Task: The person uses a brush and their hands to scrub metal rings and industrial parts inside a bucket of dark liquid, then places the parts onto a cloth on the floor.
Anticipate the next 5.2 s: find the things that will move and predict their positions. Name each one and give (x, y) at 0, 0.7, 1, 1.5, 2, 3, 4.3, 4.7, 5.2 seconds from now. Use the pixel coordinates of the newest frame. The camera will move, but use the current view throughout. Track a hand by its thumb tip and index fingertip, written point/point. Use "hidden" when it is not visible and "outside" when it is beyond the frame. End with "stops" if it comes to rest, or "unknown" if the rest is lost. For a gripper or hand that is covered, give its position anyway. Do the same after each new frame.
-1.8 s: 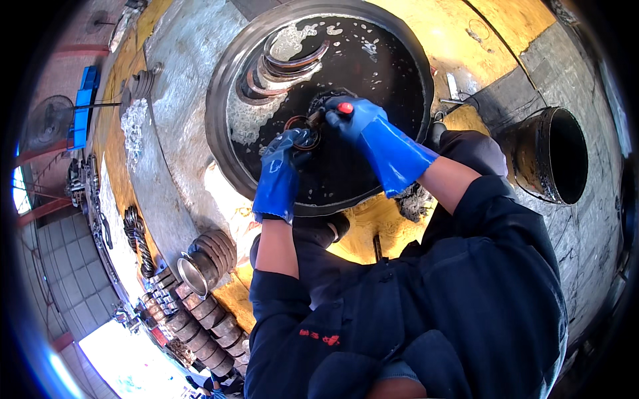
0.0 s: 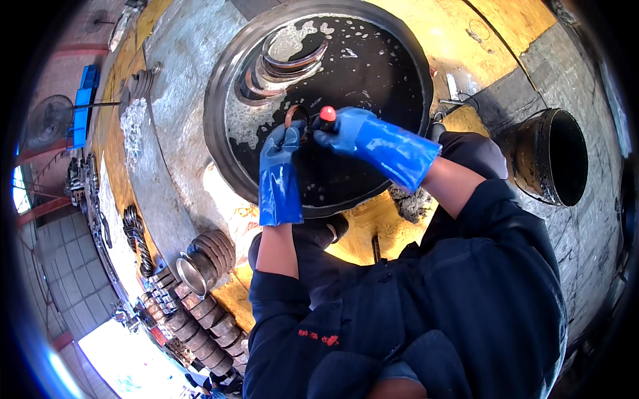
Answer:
paintbrush with red-tipped black handle: (321, 123) (372, 148) (380, 139) (389, 157) (386, 130) (377, 82) (365, 83) (343, 101) (314, 148)
small rusty metal ring: (297, 122) (256, 112) (215, 192) (263, 174) hidden hidden hidden hidden hidden
small rusty metal ring: hidden hidden hidden hidden hidden hidden (335, 115) (308, 136) (304, 137)
left hand: (293, 129)/(298, 124) (265, 139)/(260, 129) (214, 192)/(222, 190) (268, 179)/(268, 178) (273, 193)/(269, 195) (367, 132)/(342, 106) (335, 119)/(338, 111) (307, 140)/(309, 131) (284, 134)/(302, 132)
right hand: (318, 131)/(320, 122) (368, 151)/(358, 138) (380, 146)/(370, 133) (388, 156)/(374, 143) unknown

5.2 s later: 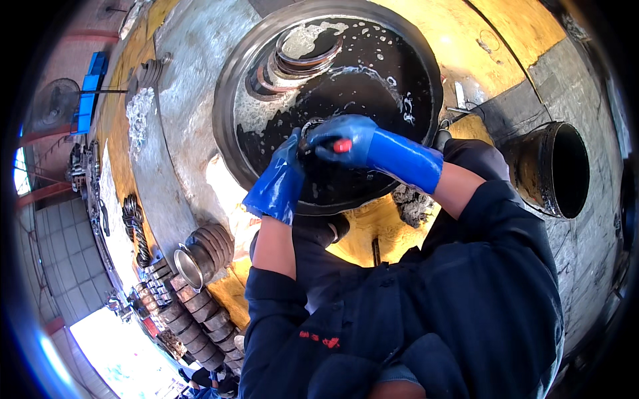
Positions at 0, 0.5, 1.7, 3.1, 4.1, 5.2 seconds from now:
paintbrush with red-tipped black handle: (323, 146) (339, 128) (360, 104) (325, 144) (350, 107) (331, 133)
small rusty metal ring: (313, 135) (301, 136) (307, 115) (307, 125) (305, 130) (309, 134)
left hand: (294, 130)/(312, 130) (300, 153)/(301, 138) (301, 128)/(304, 122) (306, 132)/(314, 126) (301, 132)/(302, 126) (298, 131)/(309, 129)
right hand: (317, 153)/(310, 144) (342, 133)/(336, 124) (361, 106)/(357, 99) (326, 146)/(311, 138) (342, 108)/(344, 109) (336, 137)/(335, 126)

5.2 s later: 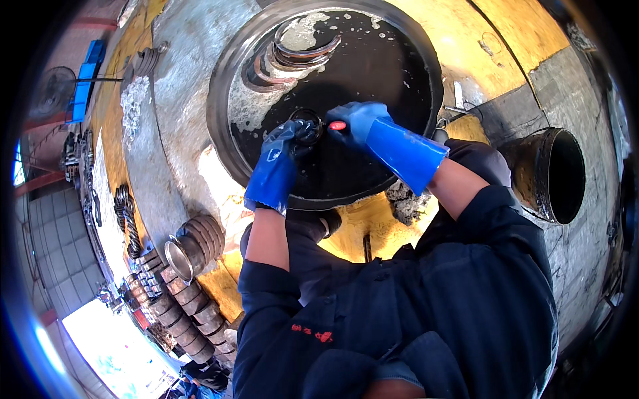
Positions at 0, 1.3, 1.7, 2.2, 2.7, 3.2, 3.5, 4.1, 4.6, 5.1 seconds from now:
paintbrush with red-tipped black handle: (327, 127) (322, 122) (323, 120) (349, 97) (348, 104) (362, 138) (381, 139) (403, 148) (391, 154) (392, 152)
small rusty metal ring: (306, 127) (300, 115) (299, 118) (306, 114) (303, 108) (307, 107) (241, 118) (256, 173) (264, 165) (264, 165)
left hand: (294, 123)/(305, 122) (295, 119)/(303, 116) (295, 119)/(302, 117) (298, 118)/(307, 116) (304, 121)/(304, 113) (316, 126)/(312, 117) (243, 123)/(243, 112) (256, 173)/(258, 171) (257, 173)/(258, 178) (277, 171)/(261, 167)
right hand: (333, 131)/(332, 120) (323, 132)/(323, 122) (326, 127)/(326, 112) (337, 98)/(338, 97) (338, 109)/(340, 111) (357, 143)/(351, 127) (375, 146)/(367, 132) (398, 149)/(389, 136) (391, 154)/(374, 142) (391, 153)/(374, 140)

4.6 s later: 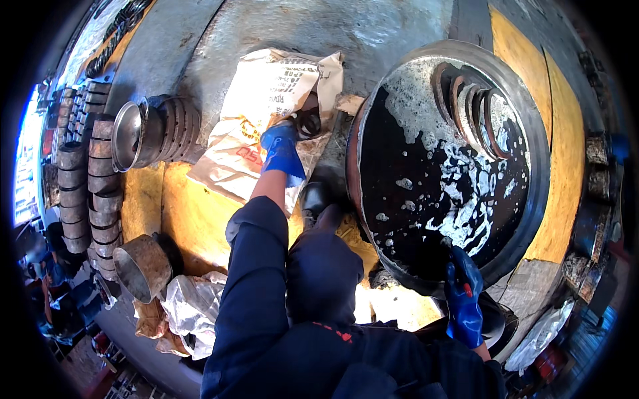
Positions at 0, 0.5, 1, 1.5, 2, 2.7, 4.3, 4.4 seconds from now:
paintbrush with red-tipped black handle: (456, 267) (458, 267) (461, 268) (455, 249) (453, 252) stops
stained printed paper sack: (268, 125) (268, 125) (271, 127) (199, 108) (193, 118) (267, 105) (300, 107) (286, 107)
left hand: (292, 122)/(285, 126) (318, 146)/(305, 124) (312, 135)/(310, 129) (190, 73)/(193, 69) (161, 49)/(170, 45) (297, 104)/(298, 98) (313, 82)/(310, 80) (317, 86)/(310, 81)
right hand: (454, 265)/(455, 248) (454, 265)/(456, 246) (455, 265)/(458, 250) (449, 250)/(454, 237) stops

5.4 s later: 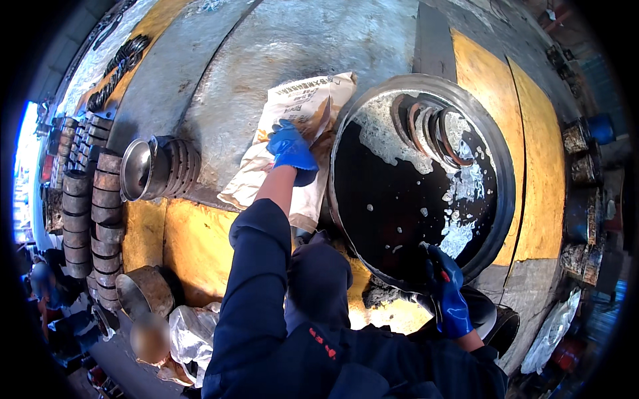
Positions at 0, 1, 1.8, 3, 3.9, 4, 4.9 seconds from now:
paintbrush with red-tipped black handle: (434, 262) (434, 261) (430, 254) (463, 227) (501, 227) (504, 227) (491, 211)
stained printed paper sack: (290, 148) (290, 153) (297, 156) (361, 210) stops
left hand: (305, 144)/(277, 122) (271, 139)/(254, 127) (320, 148)/(322, 139) (404, 210)/(406, 173) (452, 193)/(453, 165) (459, 188)/(454, 176) (415, 211)/(424, 211)
right hand: (430, 261)/(429, 247) (429, 261)/(433, 248) (427, 254)/(431, 242) (456, 224)/(456, 217) (497, 221)/(499, 214) (500, 222)/(502, 215) (490, 209)/(487, 205)

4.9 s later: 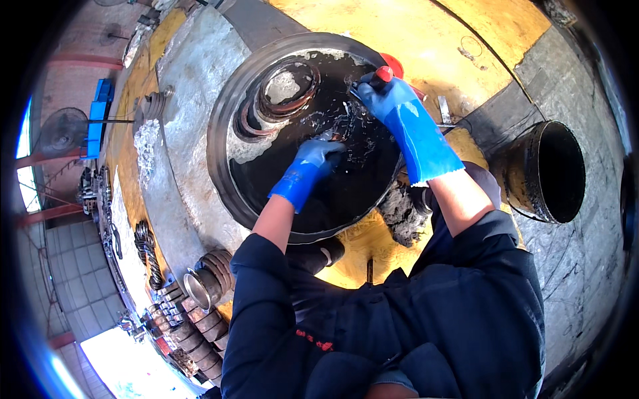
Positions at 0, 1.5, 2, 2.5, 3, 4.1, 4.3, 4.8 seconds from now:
paintbrush with red-tipped black handle: (370, 85) (380, 77) (355, 94) (340, 141) (307, 160) (324, 140) (305, 162) (311, 144)
small rusty metal ring: hidden hidden (330, 170) (292, 177) (294, 175) (293, 164) (290, 168) (288, 160)
left hand: (336, 156)/(344, 147) (396, 132)/(403, 132) (342, 176)/(342, 161) (288, 182)/(291, 173) (295, 176)/(300, 163) (292, 167)/(294, 159) (293, 165)/(296, 155) (291, 160)/(294, 152)
right hand: (361, 89)/(364, 85) (375, 73)/(373, 73) (348, 97)/(350, 94) (337, 148)/(346, 139) (301, 168)/(299, 155) (323, 149)/(321, 137) (302, 168)/(293, 156) (310, 151)/(309, 139)

